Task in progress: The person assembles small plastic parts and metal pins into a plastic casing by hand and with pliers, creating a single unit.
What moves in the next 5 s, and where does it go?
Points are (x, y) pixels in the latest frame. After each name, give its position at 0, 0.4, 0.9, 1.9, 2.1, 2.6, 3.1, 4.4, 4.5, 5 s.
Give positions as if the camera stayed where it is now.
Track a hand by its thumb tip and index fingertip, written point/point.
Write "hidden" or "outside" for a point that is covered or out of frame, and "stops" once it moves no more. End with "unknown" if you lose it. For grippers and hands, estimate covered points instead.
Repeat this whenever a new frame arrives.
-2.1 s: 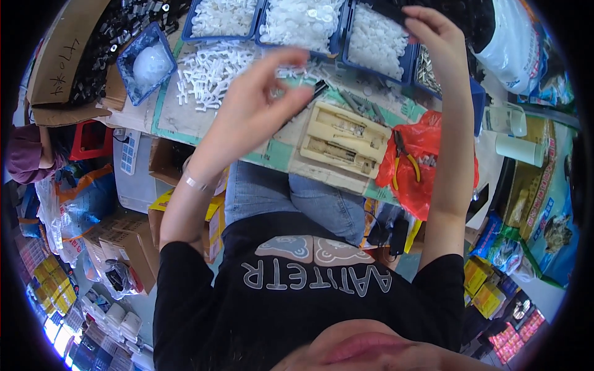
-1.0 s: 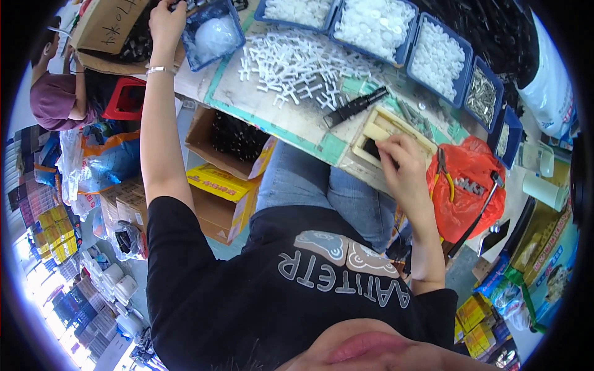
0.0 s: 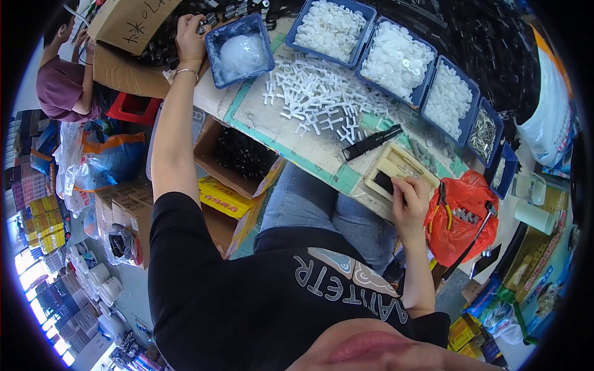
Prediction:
black plastic casing base: (387, 183) (391, 185) (418, 204) (396, 189) (394, 188) (398, 187) (405, 192) stops
small silver and black motor: hidden hidden (364, 152) (381, 176) (379, 176) (384, 179) (390, 181) stops
handful of small motors: (200, 28) (187, 84) (234, 89) (354, 117) (351, 111) stops
thin metal pin: hidden hidden hidden hidden hidden hidden hidden (459, 141) (469, 140) (469, 134)
left hand: (207, 25)/(205, 18) (198, 71)/(191, 60) (357, 148)/(373, 130) (367, 107)/(367, 97) (371, 171)/(385, 163) (370, 186)/(379, 181) (433, 121)/(438, 116) (436, 102)/(434, 97) (442, 105)/(445, 99) (448, 107)/(446, 101)
right hand: (396, 188)/(396, 180) (400, 194)/(404, 187) (357, 160)/(366, 146) (385, 188)/(388, 182) (387, 183)/(390, 177) (398, 203)/(404, 200) (482, 136)/(486, 131) (462, 146)/(466, 147) (466, 142)/(472, 147) (466, 136)/(471, 143)

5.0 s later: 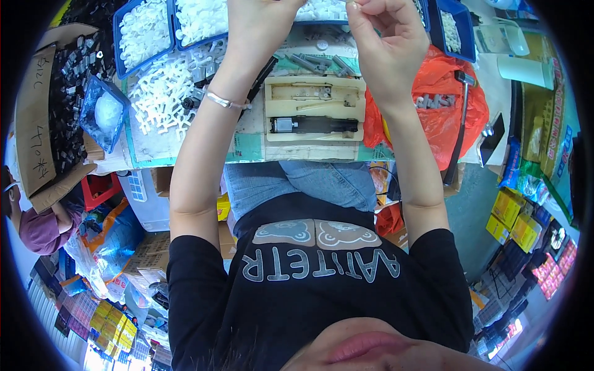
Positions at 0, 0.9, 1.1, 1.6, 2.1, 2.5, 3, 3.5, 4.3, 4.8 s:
small white plastic gear: hidden (325, 95) (321, 138) (302, 121) stops
thin metal pin: (351, 3) (333, 94) (327, 138) hidden hidden hidden hidden hidden hidden hidden
small white plastic gear: hidden hidden hidden hidden hidden hidden hidden (333, 72) (321, 94) (312, 144)
thin metal pin: hidden hidden hidden hidden hidden hidden hidden hidden (336, 87) (319, 137)
left hand: outside (322, 102)/(318, 85) (304, 150)/(319, 144) (293, 141)/(297, 128) (297, 139)/(303, 129) (318, 72)/(313, 61) (340, 45)/(329, 44) (324, 66)/(330, 65) (318, 97)/(319, 89) (310, 165)/(312, 150)
right hand: (350, 9)/(361, 12) (340, 105)/(344, 90) (329, 144)/(329, 137) (314, 123)/(314, 119) (315, 120)/(318, 109) (408, 7)/(414, 4) outside (403, 26)/(403, 23) (337, 95)/(341, 87) (326, 150)/(325, 142)

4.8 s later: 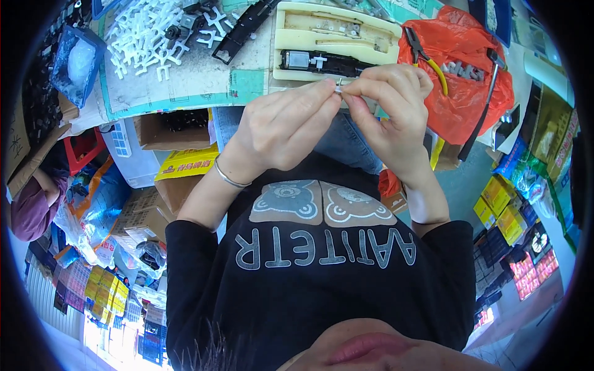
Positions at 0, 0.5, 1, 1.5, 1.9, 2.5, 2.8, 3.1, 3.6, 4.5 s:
small white plastic gear: (338, 88) (328, 68) stops
left hand: (326, 115)/(331, 97) (328, 112)/(331, 80) (327, 82)/(325, 69) outside outside outside outside outside outside outside
right hand: (347, 99)/(349, 90) (341, 79)/(340, 71) outside outside outside outside outside outside (370, 0)/outside (348, 3)/outside

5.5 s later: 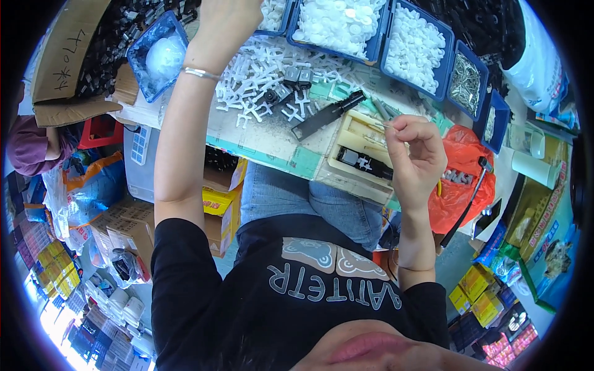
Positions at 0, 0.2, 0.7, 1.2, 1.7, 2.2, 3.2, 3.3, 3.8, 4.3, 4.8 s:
small white plastic gear: hidden hidden (391, 124) (393, 153) (393, 159) (385, 176) (373, 162) stops
thin metal pin: (382, 125) (396, 119) (399, 134) (400, 151) (397, 151) hidden hidden hidden hidden hidden hidden
left hand: (257, 1)/(247, 4) (290, 10)/(286, 15) (387, 115)/(385, 120) (384, 161)/(387, 129) (381, 168)/(392, 147) (371, 181)/(383, 137) (356, 186)/(373, 174) (354, 186)/(371, 172) (353, 178)/(373, 167) (347, 184)/(367, 171) (330, 169)/(351, 156)
right hand: (387, 134)/(399, 136) (401, 127)/(419, 130) (396, 144)/(414, 157) (403, 156)/(410, 154) (393, 168)/(398, 158) (385, 182)/(393, 179) (384, 171)/(382, 160) (382, 170)/(380, 159) (377, 172)/(377, 164) (378, 171)/(379, 162) (398, 169)/(400, 156)

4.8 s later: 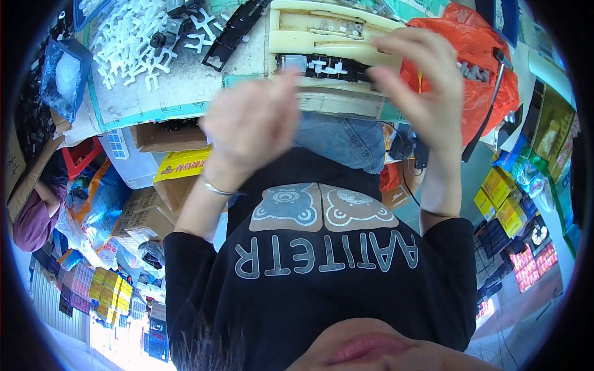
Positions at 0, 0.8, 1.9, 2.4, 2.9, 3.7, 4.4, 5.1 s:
white plastic forked rod: hidden hidden hidden (52, 98) (65, 83) (276, 39) (360, 73) (357, 73)
grey plastic tube: hidden outside outside outside outside (343, 35) (379, 74) (365, 73)
left hand: (279, 92)/(296, 66) (206, 51)/(210, 37) (142, 76)/(128, 61) (49, 99)/(47, 89) (64, 83)/(63, 74) (250, 41)/(245, 19) (313, 87)/(324, 71) (318, 87)/(333, 71)
right hand: (379, 68)/(376, 49) outside (405, 15)/(414, 1) (402, 4)/outside (404, 13)/outside (352, 77)/(359, 27) (380, 100)/(390, 79) (370, 94)/(375, 72)

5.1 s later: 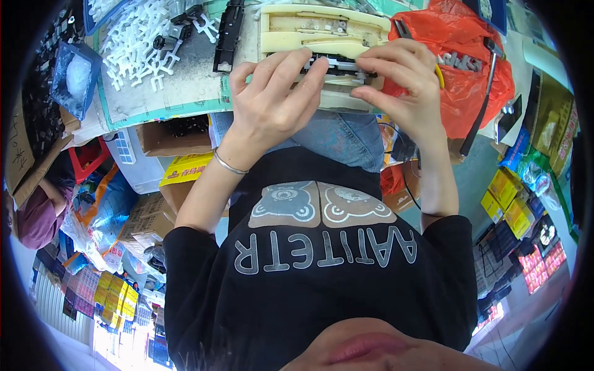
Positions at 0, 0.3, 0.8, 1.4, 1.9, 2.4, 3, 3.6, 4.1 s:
black plastic casing cover: (228, 32) (228, 32) (267, 23) (338, 79) (341, 65) (345, 61) (340, 61) (344, 65) (297, 58)
small black-handled hammer: (485, 95) (485, 95) (485, 95) (485, 95) (493, 74) (417, 88) (384, 108) (428, 87) (322, 93)
left hand: (311, 83)/(322, 67) (308, 81)/(310, 61) (229, 69)/(225, 48) (304, 100)/(323, 77) (319, 79)/(331, 58) (311, 72)/(320, 52) (316, 72)/(321, 56) (327, 77)/(334, 56) (330, 113)/(326, 107)
right hand: (362, 88)/(365, 66) (372, 85)/(381, 61) (364, 64)/(365, 39) (395, 94)/(416, 55) (492, 57)/(503, 54) (397, 79)/(398, 58) (379, 91)/(370, 60) (415, 71)/(413, 58) (331, 69)/(328, 46)

